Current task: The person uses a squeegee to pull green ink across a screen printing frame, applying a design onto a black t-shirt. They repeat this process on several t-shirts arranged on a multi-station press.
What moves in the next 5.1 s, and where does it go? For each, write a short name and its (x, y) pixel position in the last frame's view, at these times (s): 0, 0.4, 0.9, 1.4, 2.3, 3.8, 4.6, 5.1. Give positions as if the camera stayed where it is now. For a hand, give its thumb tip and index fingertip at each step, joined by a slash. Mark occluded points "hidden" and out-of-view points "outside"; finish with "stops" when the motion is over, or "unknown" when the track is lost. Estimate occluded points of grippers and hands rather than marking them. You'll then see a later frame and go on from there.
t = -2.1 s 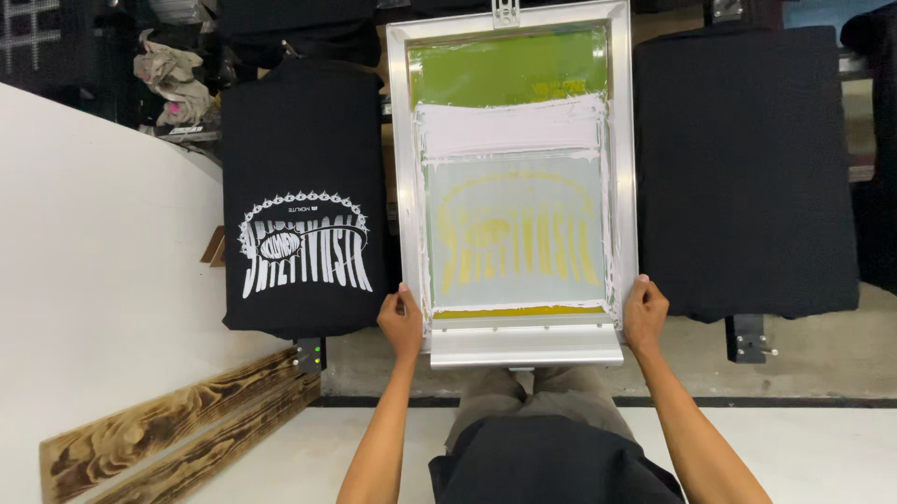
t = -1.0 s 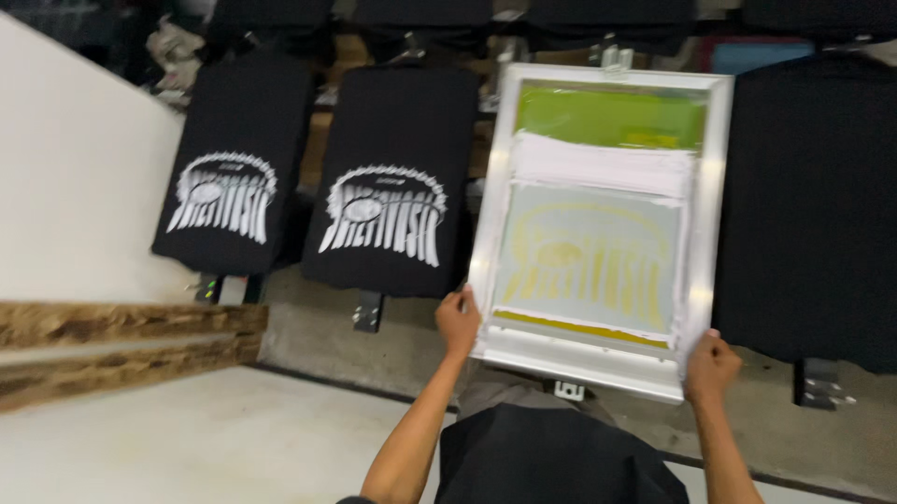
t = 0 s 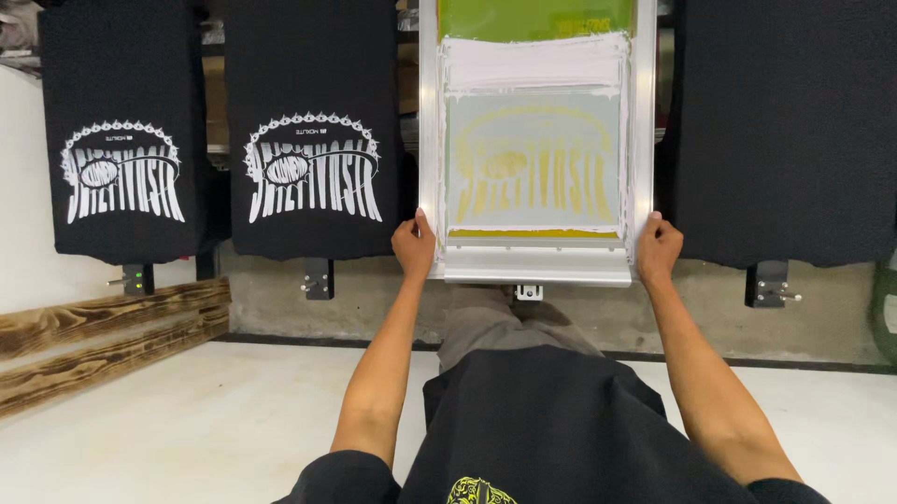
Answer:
metal-handled squeegee: (531, 260) (534, 258) (533, 251) (545, 236) (556, 56) (549, 172) (544, 150) (542, 248)
left hand: (423, 221)/(426, 233) (423, 218)/(427, 232) (408, 284)/(413, 287) (541, 278)/(541, 286) (542, 284)/(545, 294) (543, 283)/(546, 294) (541, 285)/(547, 294) (543, 284)/(534, 282)
right hand: (657, 219)/(646, 236) (660, 215)/(646, 234) (585, 278)/(591, 247) (566, 265)/(553, 238) (575, 73)/(555, 53) (568, 189)/(547, 176) (566, 170)/(547, 155) (557, 274)/(547, 255)

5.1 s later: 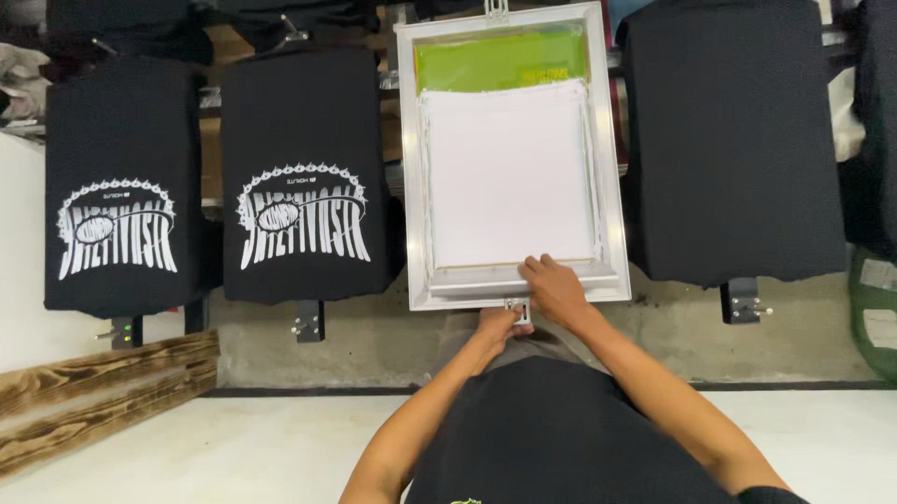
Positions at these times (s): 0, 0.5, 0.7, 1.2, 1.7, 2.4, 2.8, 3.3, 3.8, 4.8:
metal-handled squeegee: (523, 280) (523, 280) (523, 282) (521, 277) (518, 253) (523, 266) (516, 287) (519, 291) (511, 176) (518, 243)
left hand: (527, 315)/(519, 314) (520, 315)/(518, 318) (521, 314)/(520, 316) (508, 323)/(509, 332) (451, 274)/(453, 259) (456, 287)/(461, 276) (449, 313)/(454, 298) (466, 320)/(465, 289) (457, 205)/(461, 172) (463, 265)/(467, 233)
right hand: (538, 303)/(527, 286) (542, 305)/(529, 287) (541, 304)/(529, 287) (548, 303)/(530, 280) (587, 264)/(580, 247) (590, 280)/(580, 269) (589, 303)/(570, 285) (578, 320)/(570, 286) (570, 204)/(563, 170) (576, 277)/(568, 239)

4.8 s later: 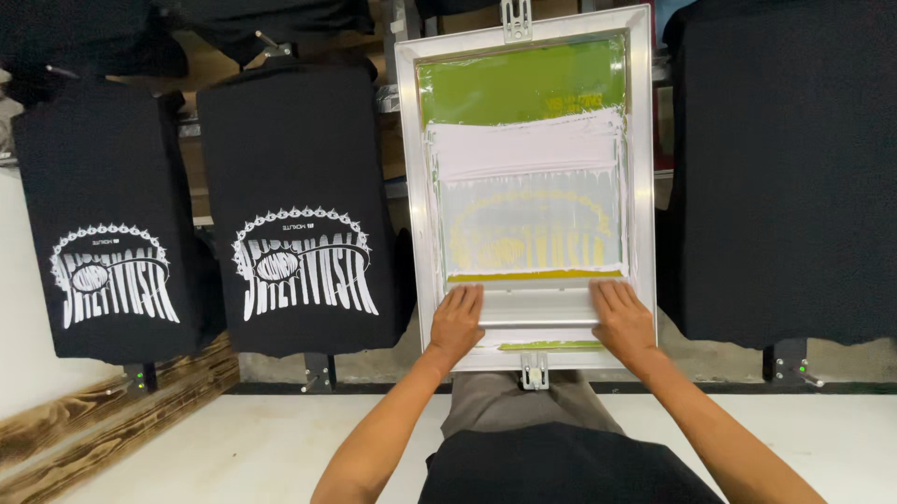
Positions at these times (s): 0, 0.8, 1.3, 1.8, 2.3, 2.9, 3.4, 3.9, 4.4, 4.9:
metal-handled squeegee: (538, 301) (534, 332) (530, 274) (535, 234) (539, 338) (537, 341) (529, 216) (535, 345) (534, 212) (534, 345)
left hand: (478, 327)/(483, 297) (474, 360)/(477, 332) (473, 297)/(475, 266) (466, 261)/(469, 238) (490, 364)/(494, 337) (495, 367)/(498, 341) (488, 249)/(491, 214) (495, 368)/(498, 340) (485, 232)/(490, 210) (496, 369)/(498, 338)
right hand: (602, 332)/(595, 295) (608, 362)/(594, 335) (597, 307)/(589, 272) (614, 250)/(599, 233) (598, 356)/(586, 332) (588, 361)/(572, 332) (577, 249)/(567, 211) (580, 372)/(568, 337) (586, 235)/(571, 205) (583, 371)/(569, 337)

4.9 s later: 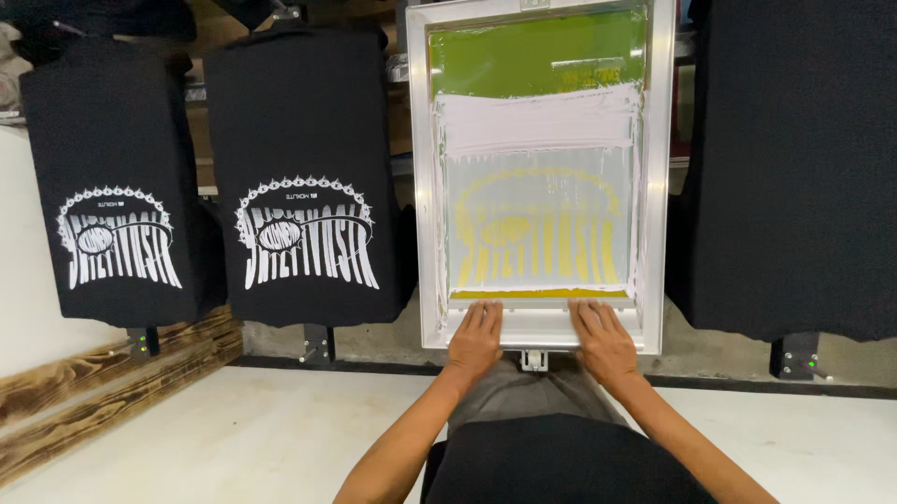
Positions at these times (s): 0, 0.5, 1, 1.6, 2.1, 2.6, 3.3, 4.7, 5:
aluminium screen printing frame: (542, 175) (542, 175) (542, 175) (542, 175) (542, 175) (542, 175) (542, 175) (541, 182) (585, 190)
metal-handled squeegee: (538, 322) (544, 195) (540, 314) (546, 199) (541, 325) (542, 212) (544, 317) (541, 334) (589, 374)
left hand: (498, 344)/(502, 313) (489, 221)/(497, 195) (499, 340)/(504, 307) (490, 223)/(496, 198) (498, 358)/(502, 321) (490, 237)/(499, 205) (486, 338)/(493, 325) (412, 294)/(425, 311) (441, 316)/(450, 342)
right hand: (587, 351)/(574, 316) (596, 226)/(582, 195) (585, 345)/(576, 309) (597, 228)/(583, 199) (583, 365)/(574, 323) (587, 245)/(576, 208) (602, 345)/(585, 321) (678, 283)/(663, 301) (757, 314)/(754, 350)

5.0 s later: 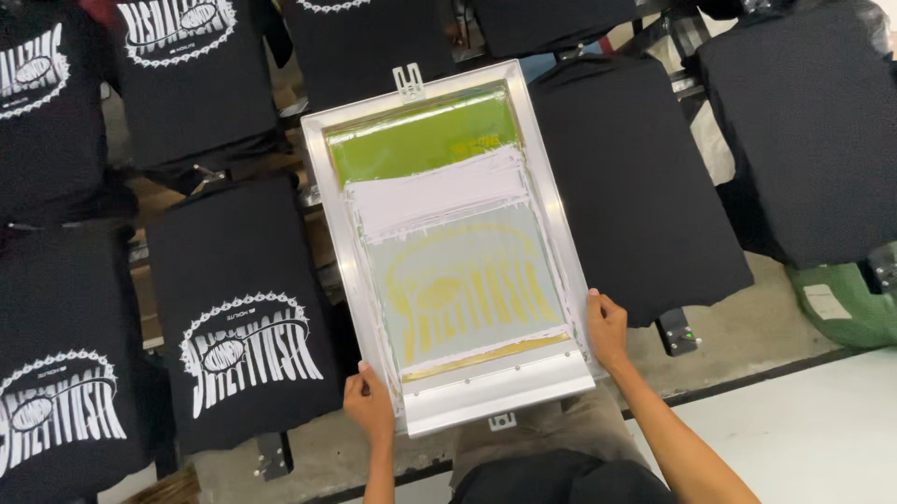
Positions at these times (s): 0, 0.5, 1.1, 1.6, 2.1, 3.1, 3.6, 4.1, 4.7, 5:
aluminium screen printing frame: (448, 245) (625, 206) (628, 208) (623, 195) (624, 196) (616, 190) (630, 194) stops
metal-handled squeegee: (495, 386) (677, 339) (686, 321) (686, 312) (688, 309) (696, 287) (641, 139) (662, 209) (663, 208) (640, 147)
left hand: (364, 373)/(379, 397) (552, 329)/(559, 338) (576, 314)/(578, 325) (575, 305)/(580, 318) (577, 304)/(581, 315) (694, 336)/(690, 344) (708, 339)/(709, 348) stops
right hand: (596, 300)/(605, 327) (770, 264)/(770, 289) (768, 249)/(760, 265) (763, 237)/(760, 258) (767, 235)/(764, 256) (723, 304)/(697, 291) (663, 145)/(638, 141) (685, 221)/(665, 213) (686, 219)/(661, 212) (659, 157)/(638, 150)

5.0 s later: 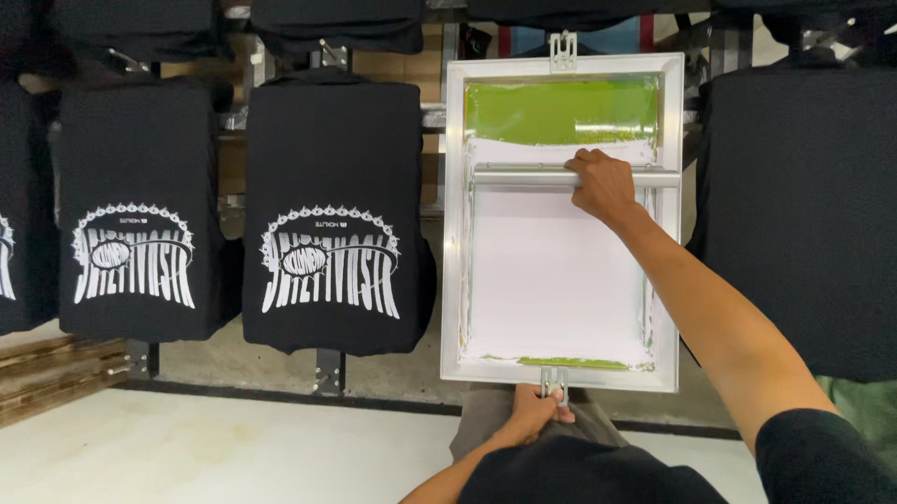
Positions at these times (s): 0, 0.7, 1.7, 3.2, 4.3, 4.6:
metal-handled squeegee: (575, 176) (559, 353) (560, 355) (553, 262) (560, 219) (551, 361)
left hand: (563, 399)/(564, 410) (561, 396)/(559, 400) (542, 412)/(525, 401) (491, 294)/(501, 259) (491, 237)/(502, 213) (488, 387)/(500, 352)
right hand: (591, 195)/(572, 178) (573, 377)/(562, 357) (578, 383)/(562, 356) (618, 295)/(613, 262) (627, 248)/(621, 223) (618, 398)/(609, 364)

